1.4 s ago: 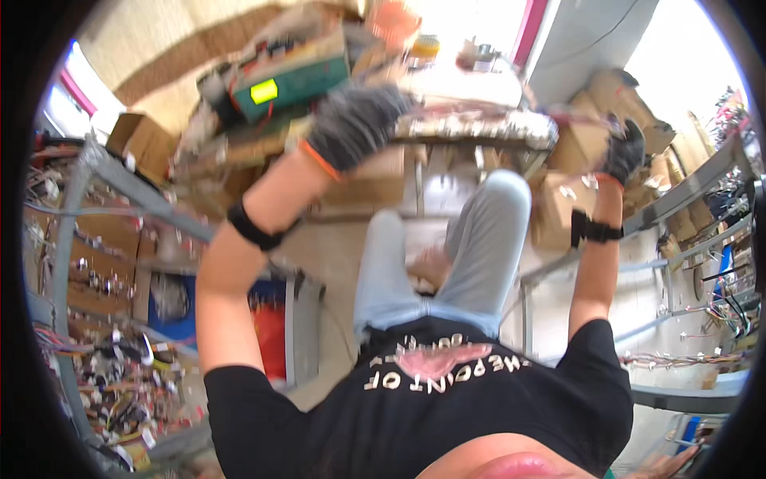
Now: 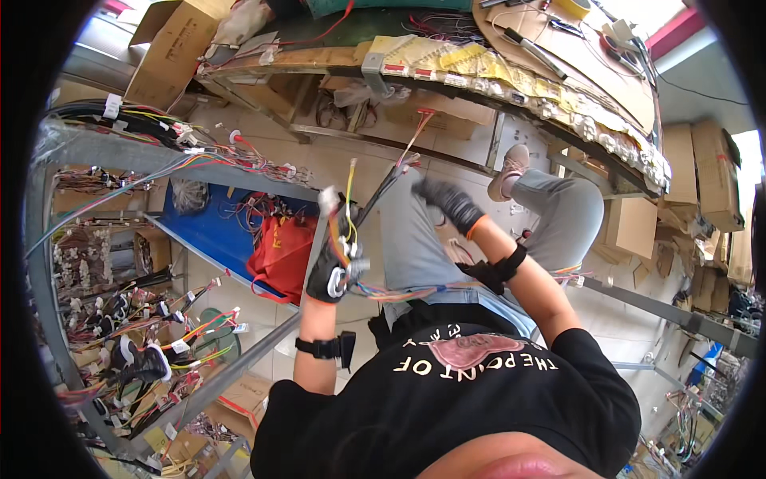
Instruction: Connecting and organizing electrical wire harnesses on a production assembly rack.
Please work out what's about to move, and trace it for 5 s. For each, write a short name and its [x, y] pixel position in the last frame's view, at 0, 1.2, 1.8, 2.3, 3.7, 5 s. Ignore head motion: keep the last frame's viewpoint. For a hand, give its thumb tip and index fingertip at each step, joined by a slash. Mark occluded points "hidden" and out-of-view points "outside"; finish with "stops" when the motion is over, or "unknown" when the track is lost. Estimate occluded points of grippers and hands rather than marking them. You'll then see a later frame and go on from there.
multicolored wire harness with white connectors: [377, 291] [350, 232] [374, 248] [388, 236] [395, 206] [401, 203]
left hand: [337, 232]/[352, 215] [352, 229]/[356, 213] [370, 233]/[384, 221] [389, 227]/[395, 210] [395, 194]/[408, 184] [393, 188]/[412, 181]
right hand: [417, 211]/[405, 201] [397, 92]/[391, 95] [449, 148]/[443, 135] [450, 139]/[440, 136] [441, 100]/[438, 104] [452, 109]/[444, 110]

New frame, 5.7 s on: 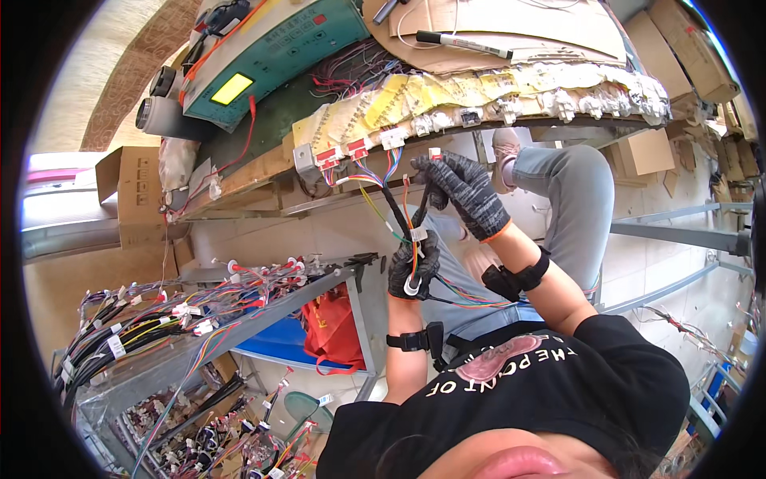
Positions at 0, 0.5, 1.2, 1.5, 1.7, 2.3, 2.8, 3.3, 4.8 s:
multicolored wire harness with white connectors: [416, 273] [437, 257] [471, 238] [467, 227] [469, 226] [474, 220] [481, 232] [487, 240] [543, 276]
left hand: [410, 243]/[426, 219] [423, 229]/[439, 233] [472, 251]/[477, 246] [461, 245]/[451, 226] [453, 245]/[436, 223] [462, 247]/[460, 236] [530, 289]/[530, 259] [538, 272]/[542, 262] [539, 287]/[532, 267]
right hand: [433, 166]/[419, 165] [421, 149]/[414, 152] [482, 156]/[467, 150] [477, 151]/[474, 143] [461, 146]/[468, 139] [460, 134]/[461, 136] [512, 164]/[507, 165] [553, 244]/[551, 232] [605, 252]/[580, 252]

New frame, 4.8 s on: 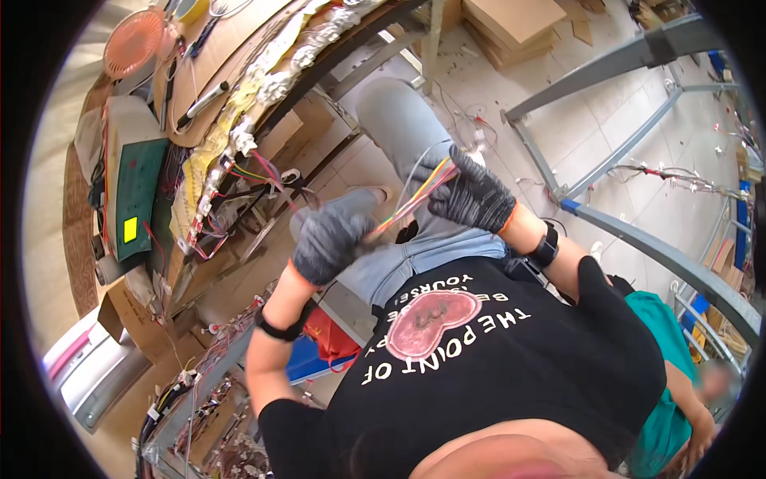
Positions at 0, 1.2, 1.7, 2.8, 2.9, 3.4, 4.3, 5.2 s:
multicolored wire harness with white connectors: [377, 228] [364, 170] [326, 138] [331, 118] [345, 123] [346, 166] [328, 153] [331, 134]
left hand: [386, 236]/[374, 220] [359, 163]/[345, 154] [299, 126]/[286, 123] [290, 98]/[271, 106] [286, 98]/[250, 106] [412, 141]/[402, 144] [416, 133]/[414, 137] [393, 116]/[397, 123]
right hand: [437, 165]/[410, 180] [435, 96]/[435, 84] [333, 73]/[331, 66] [469, 81]/[447, 76] [449, 108]/[435, 99] [454, 126]/[457, 132] [358, 65]/[362, 54] [457, 65]/[452, 61]

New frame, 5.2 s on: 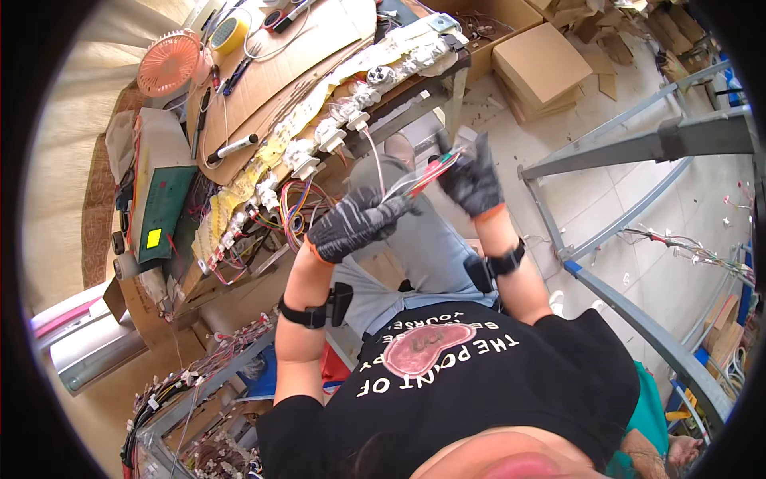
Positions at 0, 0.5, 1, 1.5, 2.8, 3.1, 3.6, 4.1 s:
multicolored wire harness with white connectors: [347, 204] [377, 204] [389, 218] [395, 213] [384, 189] [381, 194] [374, 185] [378, 187]
left hand: [402, 202]/[406, 203] [493, 155]/[485, 171] [478, 191]/[487, 180] [493, 181]/[506, 170] [430, 206]/[436, 188] [438, 210]/[443, 178] [442, 204]/[461, 182] [445, 195]/[455, 167]
right hand: [472, 143]/[468, 139] [437, 235]/[425, 225] [475, 223]/[467, 217] [513, 177]/[468, 181] [474, 53]/[468, 64] [448, 101]/[443, 97] [450, 71]/[441, 84] [447, 72]/[445, 86]

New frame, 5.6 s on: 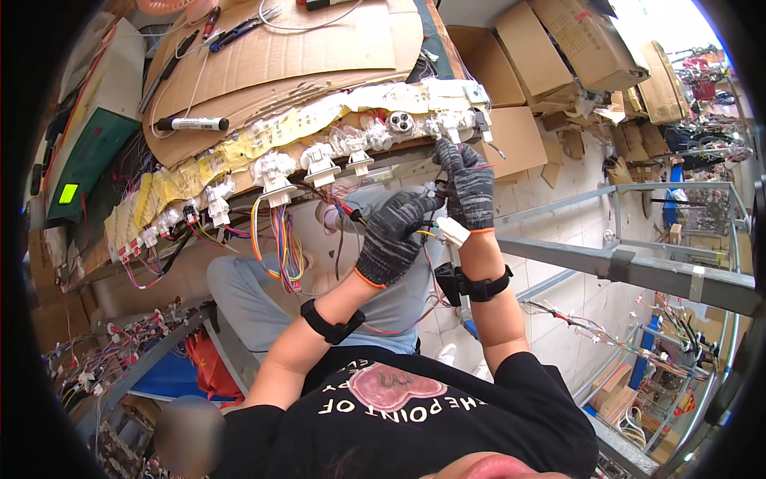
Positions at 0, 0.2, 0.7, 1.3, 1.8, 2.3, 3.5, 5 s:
multicolored wire harness with white connectors: [341, 216] [341, 213] [337, 205] [322, 216] [310, 214] [312, 211] [317, 216] [305, 239]
left hand: [418, 227]/[438, 202] [418, 225]/[435, 197] [405, 213]/[408, 192] [386, 204]/[389, 213] [357, 201]/[368, 187] [373, 208]/[380, 191] [392, 214]/[395, 201] [432, 227]/[432, 208]
right hand: [441, 145]/[435, 153] [441, 143]/[437, 153] [444, 140]/[439, 147] [448, 143]/[448, 143] [396, 168]/[387, 174] [395, 166]/[391, 170] [401, 168]/[398, 174] [419, 130]/[423, 98]

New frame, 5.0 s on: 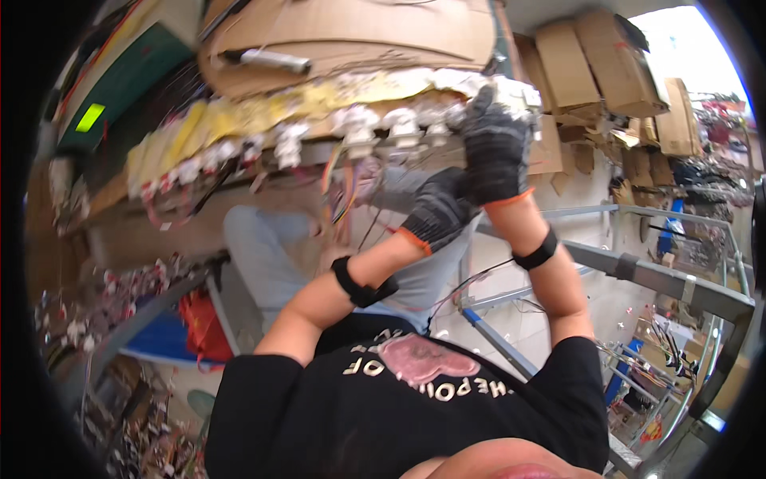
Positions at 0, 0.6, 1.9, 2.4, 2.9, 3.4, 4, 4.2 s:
multicolored wire harness with white connectors: [359, 198] [368, 188] [370, 191] [365, 182] [379, 174] [365, 191] stops
left hand: [485, 203]/[484, 187] [213, 191]/[219, 184] [247, 154]/[244, 156] [263, 166]/[239, 161] [214, 213]/[221, 216] [204, 174]/[210, 160] [217, 162]/[208, 154] [214, 166]/[213, 158]
right hand: [483, 118]/[491, 91] [485, 84]/[493, 93] [487, 79]/[496, 91] [479, 103]/[499, 81] [488, 114]/[497, 76] [496, 100]/[498, 79] [505, 113]/[498, 77] [500, 110]/[498, 79]

